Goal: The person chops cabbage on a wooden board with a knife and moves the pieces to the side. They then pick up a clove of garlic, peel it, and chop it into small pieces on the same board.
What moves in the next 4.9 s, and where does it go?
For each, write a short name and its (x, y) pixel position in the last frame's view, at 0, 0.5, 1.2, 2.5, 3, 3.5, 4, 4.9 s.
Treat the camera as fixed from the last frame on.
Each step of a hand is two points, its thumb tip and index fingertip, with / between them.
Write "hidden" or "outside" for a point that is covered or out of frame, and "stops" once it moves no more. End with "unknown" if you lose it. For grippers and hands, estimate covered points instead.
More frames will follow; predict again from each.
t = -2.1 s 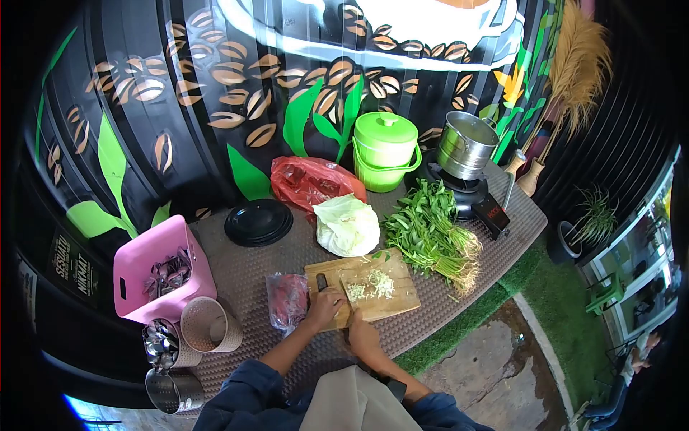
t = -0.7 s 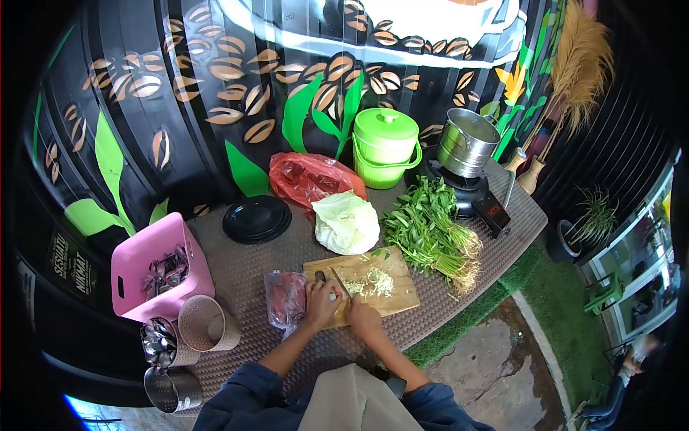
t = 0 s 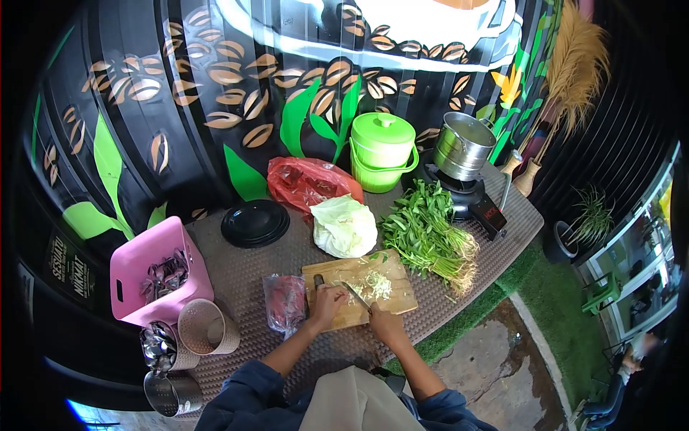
kitchen knife: (360, 298) (346, 309) (362, 296) (371, 296) (371, 295) (370, 305) stops
small pale cabbage piece: (329, 302) (328, 304) (328, 310) (332, 297) (344, 298) (349, 296) (356, 297) (355, 297)
left hand: (347, 297)/(346, 296) (334, 309)/(326, 298) (333, 304)/(322, 300) (332, 294)/(327, 288) (342, 297)/(337, 292) (350, 304)/(347, 289) (361, 302)/(359, 290) (361, 302)/(359, 291)
right hand: (369, 313)/(375, 312) (356, 325)/(362, 322) (363, 312)/(369, 310) (377, 316)/(382, 312) (383, 316)/(389, 314) (373, 320)/(381, 314) (374, 318)/(380, 315) (371, 323)/(377, 318)

